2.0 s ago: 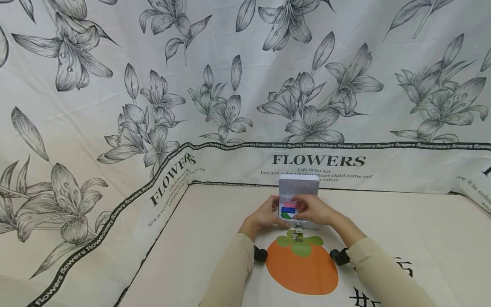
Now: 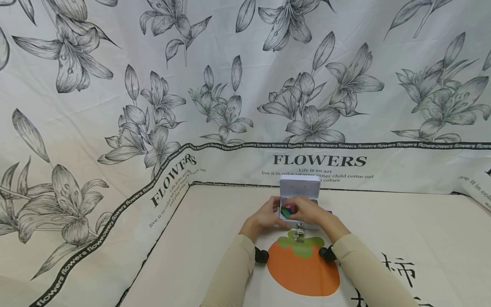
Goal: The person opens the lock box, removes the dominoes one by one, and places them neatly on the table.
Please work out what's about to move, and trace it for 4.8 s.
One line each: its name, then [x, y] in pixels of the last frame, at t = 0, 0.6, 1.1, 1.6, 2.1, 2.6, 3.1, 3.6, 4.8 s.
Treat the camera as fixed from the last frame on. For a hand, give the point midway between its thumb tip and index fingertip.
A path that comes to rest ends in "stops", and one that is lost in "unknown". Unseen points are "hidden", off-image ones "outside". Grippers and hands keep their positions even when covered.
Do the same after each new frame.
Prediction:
green domino: [286, 212] [289, 205] [297, 203] [312, 205] [327, 207] [337, 209] [341, 213] stops
right hand: [291, 213] [295, 207] [302, 206] [316, 207] [331, 210] [341, 212] [345, 216] [345, 216] [352, 215]

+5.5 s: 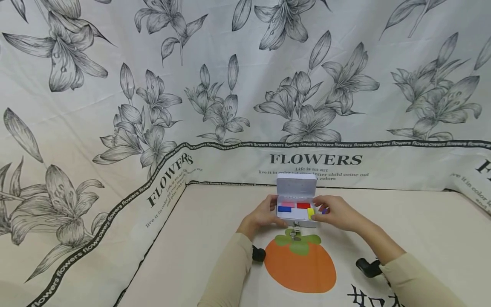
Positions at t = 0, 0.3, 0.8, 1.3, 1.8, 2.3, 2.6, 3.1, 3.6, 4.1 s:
blue domino: [285, 209] [285, 209] [285, 209] [283, 210] [282, 211] [281, 211] [281, 210] [285, 207] [292, 206] [303, 207]
right hand: [317, 211] [304, 208] [295, 209] [292, 210] [290, 211] [288, 212] [287, 212] [290, 209] [297, 208] [308, 209]

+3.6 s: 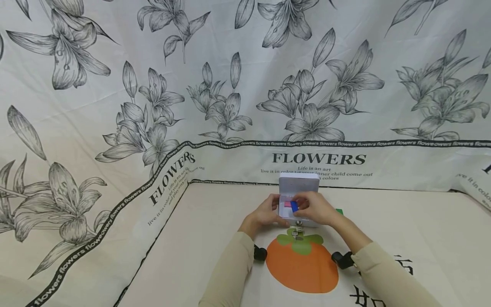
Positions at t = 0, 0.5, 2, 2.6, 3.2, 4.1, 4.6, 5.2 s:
blue domino: [294, 206] [306, 207] [351, 211] stops
right hand: [300, 207] [311, 209] [356, 214] [356, 214] [355, 215] [355, 212] [335, 208] [314, 208]

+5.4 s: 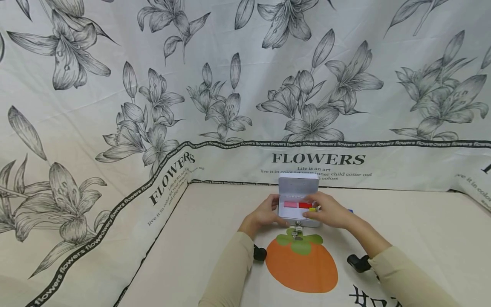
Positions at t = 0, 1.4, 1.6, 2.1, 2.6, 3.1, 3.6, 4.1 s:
right hand: [310, 207] [297, 208] [294, 209] [292, 208] [290, 210] [289, 210] [289, 208] [293, 206]

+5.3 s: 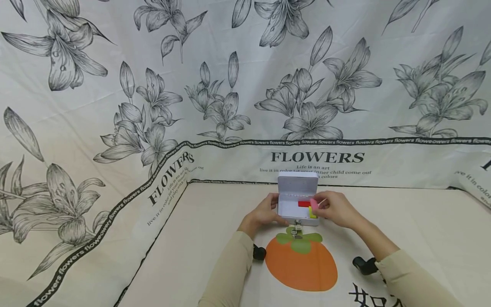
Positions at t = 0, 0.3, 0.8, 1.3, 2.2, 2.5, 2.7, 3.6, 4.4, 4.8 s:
pink domino: [314, 204] [321, 206] [339, 208] [354, 209] [360, 212] stops
right hand: [319, 207] [325, 210] [344, 210] [358, 212] [366, 213] [365, 213] [366, 212] [361, 210] [327, 204] [311, 203]

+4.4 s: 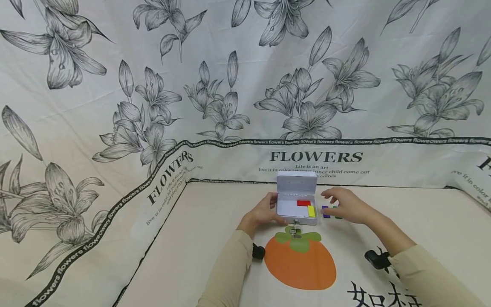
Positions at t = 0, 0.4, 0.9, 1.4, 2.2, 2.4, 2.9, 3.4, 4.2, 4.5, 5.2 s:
red domino: [304, 203] [304, 203] [301, 203] [297, 204] [290, 205] [290, 205] [290, 204] [289, 205] [287, 206] [286, 205] [289, 201]
right hand: [326, 204] [310, 203] [301, 205] [297, 205] [298, 207] [298, 207] [296, 205] [296, 205] [293, 207] [292, 207] [294, 202]

